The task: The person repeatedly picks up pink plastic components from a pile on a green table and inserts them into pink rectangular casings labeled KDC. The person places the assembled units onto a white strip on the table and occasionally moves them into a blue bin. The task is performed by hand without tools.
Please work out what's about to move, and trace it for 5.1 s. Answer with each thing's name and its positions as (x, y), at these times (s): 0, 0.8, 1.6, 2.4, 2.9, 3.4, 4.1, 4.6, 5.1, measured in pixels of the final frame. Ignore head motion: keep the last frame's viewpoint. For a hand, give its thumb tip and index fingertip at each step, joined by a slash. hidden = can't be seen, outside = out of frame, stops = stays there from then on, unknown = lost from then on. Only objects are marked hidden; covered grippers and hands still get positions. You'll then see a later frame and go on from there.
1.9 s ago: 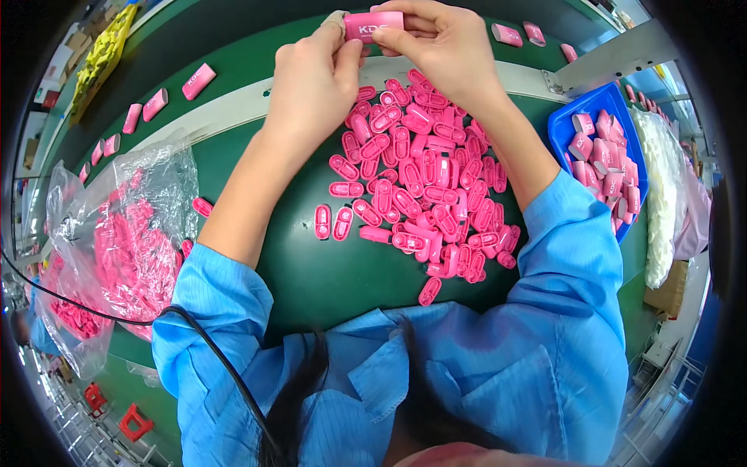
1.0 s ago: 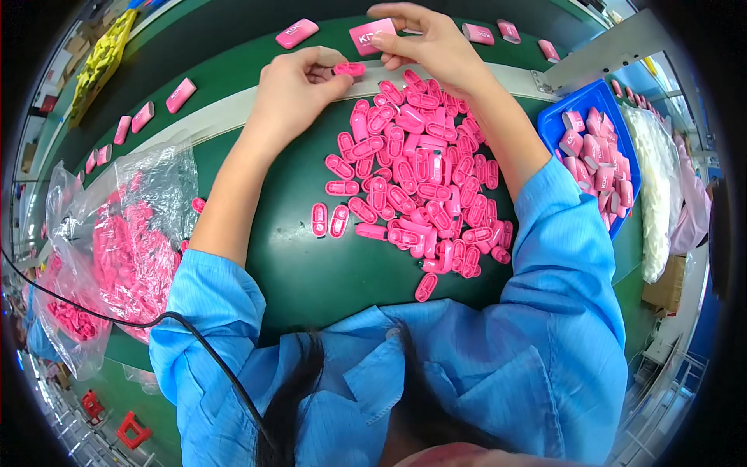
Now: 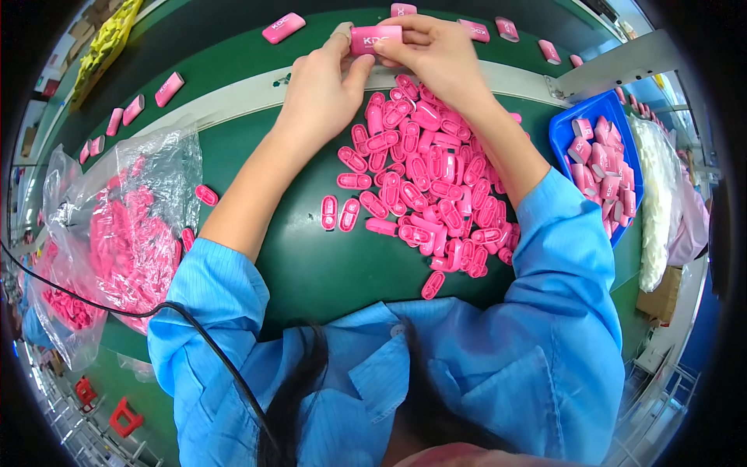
pink KDC casing: (376, 40) (250, 47) stops
pink KDC casing: (403, 11) (400, 34) (397, 55) (396, 59) (332, 27) (252, 49) stops
pink KDC casing: (473, 30) (473, 30) (473, 30) (473, 30) (422, 24) (380, 23) (402, 56) (399, 53) (386, 43)
pink oval plastic insert: hidden hidden (363, 101) (363, 101) (363, 101) (374, 75) (372, 50) (373, 46) hidden
left hand: (366, 59)/(347, 28) (368, 60)/(368, 40) (373, 57)/(370, 40) (376, 60)/(372, 49) (330, 33)/(320, 2) (370, 71)/(365, 55) (367, 57)/(375, 47) (375, 58)/(369, 43) (380, 69)/(349, 22)
right hand: (377, 44)/(378, 27) (405, 32)/(403, 23) (405, 57)/(400, 42) (407, 57)/(403, 39) (342, 21)/(345, 14) (387, 27)/(374, 5) (404, 55)/(392, 41) (403, 60)/(398, 43) (387, 47)/(385, 32)

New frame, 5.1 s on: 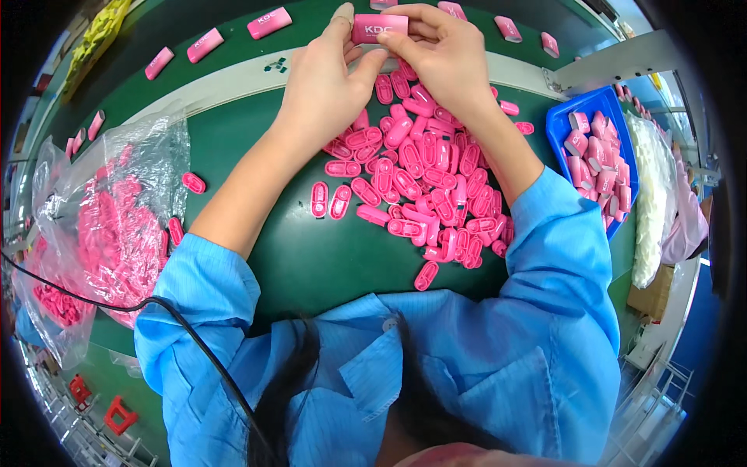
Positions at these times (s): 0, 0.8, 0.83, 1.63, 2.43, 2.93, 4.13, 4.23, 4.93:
pink KDC casing: (381, 28) (148, 79) stops
pink KDC casing: (383, 4) (394, 11) (399, 14) (401, 40) (397, 42) (195, 53) stops
pink KDC casing: (451, 11) (451, 11) (451, 11) (451, 11) (393, 7) (368, 7) (386, 38) (383, 36) (342, 17)
pink KDC casing: (508, 28) (508, 28) (508, 28) (508, 28) (508, 28) (508, 28) (508, 28) (508, 28) (437, 16)
pink oval plastic insert: (384, 89) (372, 56) (372, 54) (368, 38) hidden hidden hidden hidden hidden
pink oval plastic insert: (361, 119) (361, 119) (361, 119) (361, 119) (361, 119) (362, 118) (361, 32) (362, 29) hidden
left hand: (374, 54)/(343, 7) (376, 68)/(360, 60) (375, 66)/(358, 59) (372, 45)/(374, 25) (367, 54)/(362, 25) (339, 129)/(359, 111) (365, 42)/(361, 16) (363, 47)/(354, 19) (332, 99)/(324, 63)
right hand: (382, 32)/(380, 17) (399, 13)/(396, 6) (404, 17)/(396, 8) (398, 44)/(394, 30) (398, 48)/(394, 27) outside (396, 42)/(392, 21) (397, 43)/(393, 21) (352, 13)/(355, 5)

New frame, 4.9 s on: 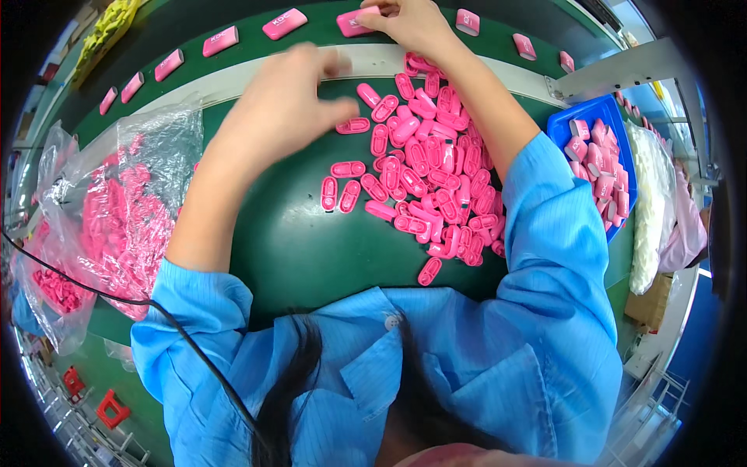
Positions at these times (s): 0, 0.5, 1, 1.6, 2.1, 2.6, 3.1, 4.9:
pink KDC casing: (358, 21) (286, 31) stops
pink KDC casing: (412, 17) (407, 21) (404, 40) (398, 42) (353, 20) stops
pink KDC casing: (467, 21) (467, 21) (467, 21) (426, 16) (406, 16) (415, 33) (409, 48) (402, 47)
pink oval plastic insert: (353, 125) (379, 66) (368, 34) hidden hidden hidden hidden hidden
pink oval plastic insert: (369, 95) (369, 95) (369, 95) (368, 96) (368, 96) (383, 73) (368, 34) (374, 31)
left hand: (345, 100)/(338, 64) (369, 77)/(362, 64) (367, 42)/(371, 28) (370, 64)/(361, 39) (367, 106)/(376, 82) (377, 93)/(379, 78) (366, 37)/(371, 34) (387, 48)/(388, 38)
right hand: (365, 17)/(368, 10) (412, 15)/(412, 9) (408, 45)/(402, 35) (403, 46)/(403, 27) outside (417, 27)/(412, 22) (412, 45)/(404, 36) (414, 49)/(415, 30)

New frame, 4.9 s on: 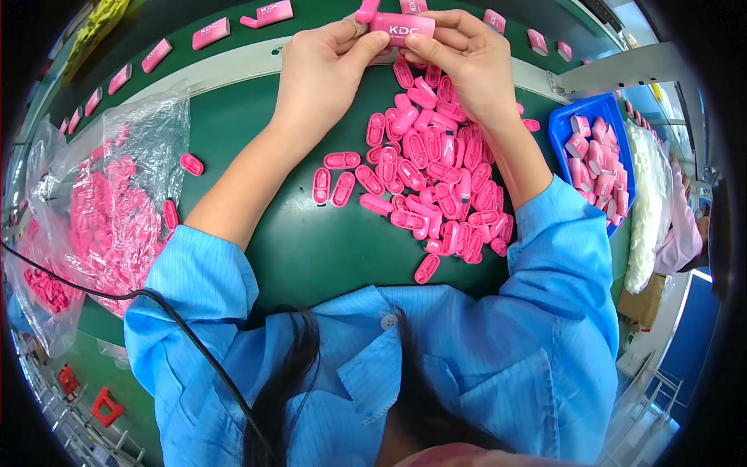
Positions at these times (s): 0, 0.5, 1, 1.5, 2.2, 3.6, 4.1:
pink KDC casing: (404, 29) (404, 39) (371, 20) (303, 6) (214, 32) (111, 79) (111, 79)
pink KDC casing: (494, 20) (494, 20) (494, 20) (521, 38) (540, 54) hidden hidden
pink oval plastic insert: hidden hidden hidden (308, 126) (308, 126) (309, 110) outside
left hand: (386, 35)/(386, 25) (379, 48)/(384, 38) (368, 25)/outside (307, 4)/outside (211, 43)/(207, 23) (303, 122)/(299, 101) (372, 8)/(376, 1)
right hand: (414, 37)/(415, 18) (414, 45)/(413, 26) (392, 31)/outside (387, 16)/outside (521, 65)/(524, 35) (393, 296)/(376, 269) (388, 17)/(378, 9)

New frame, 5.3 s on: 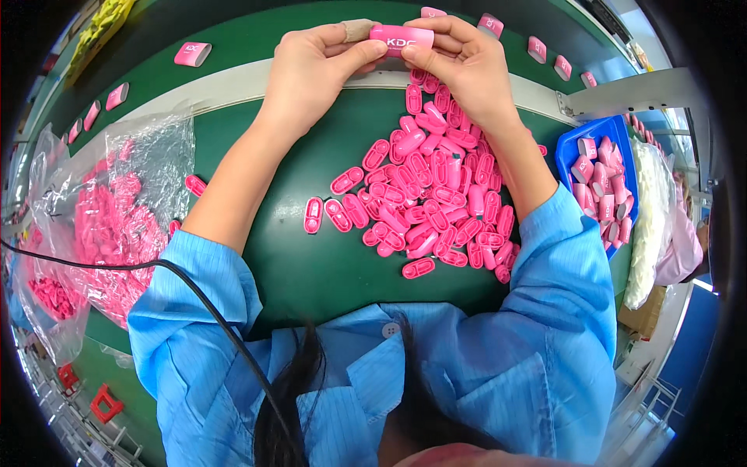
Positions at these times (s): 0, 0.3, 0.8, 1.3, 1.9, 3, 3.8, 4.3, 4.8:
pink KDC casing: (402, 41) (398, 49) (350, 19) (311, 20) stops
pink KDC casing: (433, 13) (433, 13) (433, 13) (428, 31) (420, 49) (416, 52) (331, 18) stops
pink KDC casing: (490, 25) (490, 25) (490, 25) (490, 25) (490, 25) hidden (389, 7) (406, 40) (405, 44)
pink oval plastic insert: hidden hidden hidden (413, 90) (385, 39) (383, 40) hidden hidden hidden
pink oval plastic insert: hidden hidden hidden hidden hidden hidden (431, 78) (378, 36) (383, 35)
left hand: (381, 46)/(372, 29) (376, 48)/(376, 32) (345, 21)/(344, 14) (424, 99)/(398, 79) (386, 49)/(382, 32) (382, 58)/(374, 36) (412, 57)/(401, 55) (383, 45)/(381, 23) (388, 53)/(382, 34)
right hand: (409, 48)/(408, 25) (408, 50)/(405, 31) (388, 4)/outside (429, 32)/(431, 21) (426, 54)/(423, 34) (421, 56)/(418, 37) outside (414, 52)/(411, 34) (426, 48)/(416, 33)

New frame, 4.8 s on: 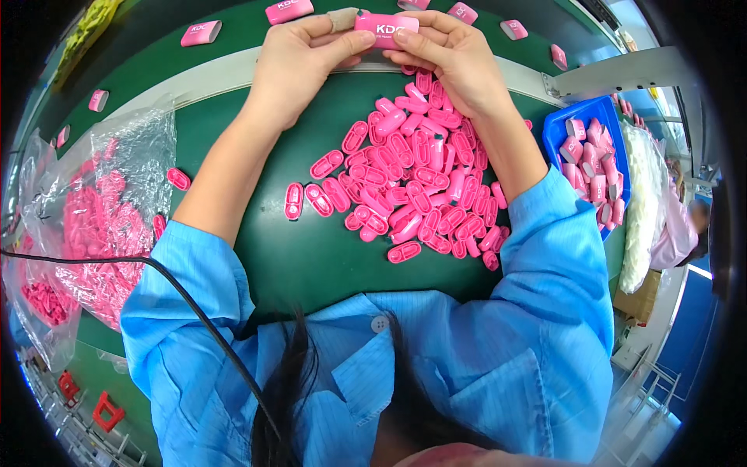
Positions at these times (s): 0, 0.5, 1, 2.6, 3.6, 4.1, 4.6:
pink KDC casing: (388, 30) (388, 29) (384, 30) outside (415, 24) (486, 49) (606, 125)
pink oval plastic insert: hidden hidden hidden (401, 26) (358, 27) (376, 35) (388, 34)
left hand: (368, 37)/(363, 20) (362, 44)/(355, 25) (359, 39)/(364, 27) (313, 121)/(312, 64) (358, 15)/(357, 6) (362, 29)/(367, 18) (353, 13)/(356, 6)
right hand: (407, 31)/(397, 17) (397, 35)/(393, 17) (389, 37)/(388, 18) (379, 3)/outside (552, 67)/(545, 54) (484, 54)/(483, 41) (604, 133)/(613, 120)

